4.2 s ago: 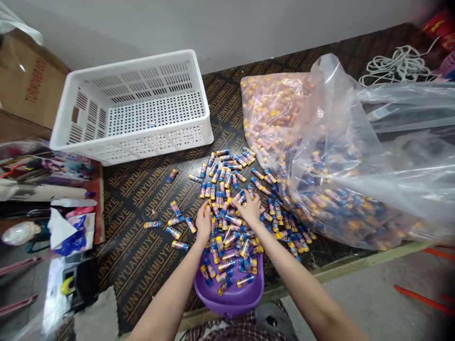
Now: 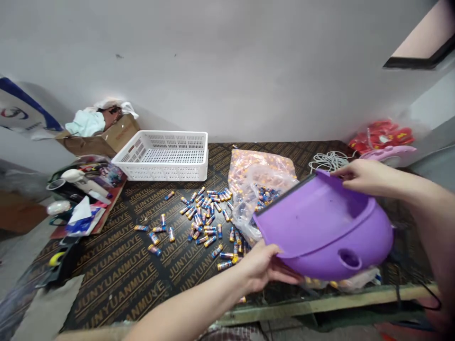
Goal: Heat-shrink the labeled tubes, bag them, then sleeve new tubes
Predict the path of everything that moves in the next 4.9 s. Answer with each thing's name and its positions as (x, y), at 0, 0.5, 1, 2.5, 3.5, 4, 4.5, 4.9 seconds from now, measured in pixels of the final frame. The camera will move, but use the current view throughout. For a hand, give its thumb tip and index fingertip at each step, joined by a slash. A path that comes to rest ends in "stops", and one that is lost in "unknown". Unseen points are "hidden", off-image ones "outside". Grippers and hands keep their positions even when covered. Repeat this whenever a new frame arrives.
purple plastic dustpan: (327, 227) (115, 301) (134, 277) (176, 274) (176, 274) (176, 274) (176, 274) (169, 290)
batch of blue tubes with yellow caps: (203, 216) (203, 216) (203, 216) (185, 217) (170, 239) (170, 239) (165, 258) (165, 271)
left hand: (282, 256)/(289, 248) (76, 297)/(86, 284) (113, 260)/(124, 256) (172, 212)/(175, 207) (164, 195)/(161, 189) (180, 201)/(184, 196) (176, 242)/(183, 239) (178, 268)/(184, 259)
right hand: (327, 174)/(326, 177) (233, 292)/(241, 274) (200, 301)/(211, 273) (194, 207)/(201, 201) (205, 196)/(210, 190) (182, 205)/(185, 200) (173, 251)/(176, 244) (184, 286)/(201, 273)

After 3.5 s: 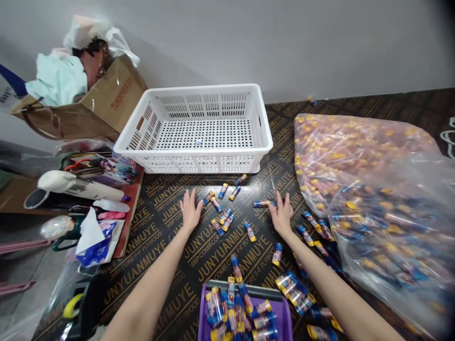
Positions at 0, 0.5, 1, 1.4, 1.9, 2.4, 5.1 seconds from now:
purple plastic dustpan: (245, 317) (245, 317) (245, 317) outside outside hidden outside
clear plastic bag of blue tubes: (398, 237) (398, 237) (398, 237) (398, 237) (398, 237) (398, 237) outside
batch of blue tubes with yellow caps: (238, 308) (238, 308) outside outside outside hidden hidden
left hand: (203, 201)/(196, 190) (230, 212)/(232, 201) (245, 302)/(250, 286) outside/(265, 335) (216, 285)/(217, 272) unknown
right hand: (270, 204)/(276, 192) (233, 216)/(234, 206) (243, 319)/(240, 294) outside outside unknown

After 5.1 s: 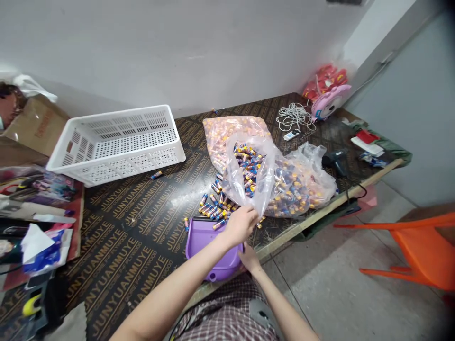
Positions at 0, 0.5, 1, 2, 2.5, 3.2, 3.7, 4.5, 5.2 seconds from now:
batch of blue tubes with yellow caps: (217, 204) (217, 204) (217, 204) (203, 191) (208, 232) (217, 250) (207, 248) stops
handful of blue tubes with yellow caps: hidden hidden hidden hidden hidden hidden hidden (229, 216) (218, 209)
left hand: (260, 218)/(256, 223) (185, 213)/(177, 210) (194, 216)/(188, 212) (188, 181)/(187, 179) (201, 222)/(203, 218) (229, 203)/(224, 199) (211, 210)/(209, 206) (198, 213)/(190, 203) (197, 174)/(198, 169)
right hand: (242, 246)/(241, 241) (248, 214)/(256, 219) (229, 219)/(232, 216) (205, 177)/(208, 171) (200, 237)/(199, 227) (237, 207)/(242, 211) (219, 216)/(213, 209) (240, 226)/(232, 207) (220, 212)/(219, 206)

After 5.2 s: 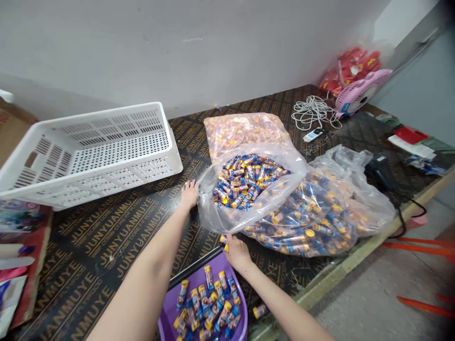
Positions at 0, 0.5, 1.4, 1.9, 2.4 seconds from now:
purple plastic dustpan: (203, 305) (203, 305) (205, 322) (157, 270) (263, 157)
clear plastic bag of blue tubes: (281, 201) (281, 201) (281, 201) (284, 208) (295, 209)
batch of blue tubes with yellow caps: (206, 305) (206, 305) (206, 317) (158, 273) (279, 167)
handful of blue tubes with yellow caps: (225, 242) (246, 195) hidden hidden hidden
left hand: (197, 191)/(199, 183) (183, 212)/(178, 208) outside outside (278, 170)/(250, 143)
right hand: (228, 248)/(226, 238) (246, 201)/(241, 193) (281, 316)/(264, 316) (278, 179)/(277, 170) (314, 148)/(300, 142)

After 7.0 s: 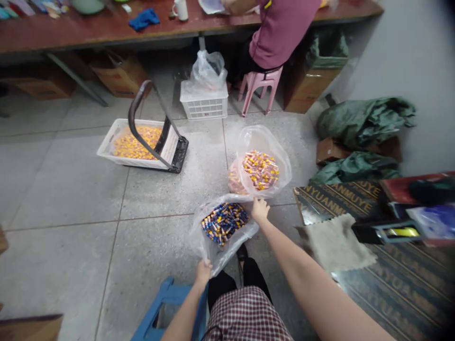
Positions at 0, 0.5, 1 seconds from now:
clear plastic bag of blue tubes: (224, 227) (290, 263) hidden
right hand: (250, 206)/(251, 199) outside unknown

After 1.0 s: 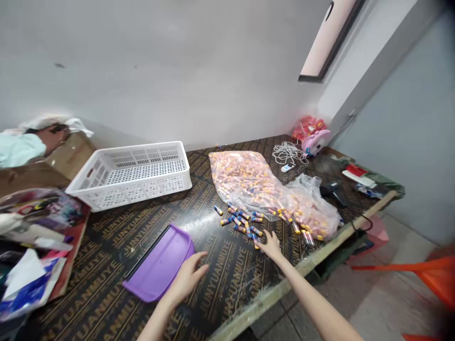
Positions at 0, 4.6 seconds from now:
left hand: (204, 265)/(206, 254) (197, 243)/(197, 239)
right hand: (259, 243)/(264, 231) (255, 234)/(250, 226)

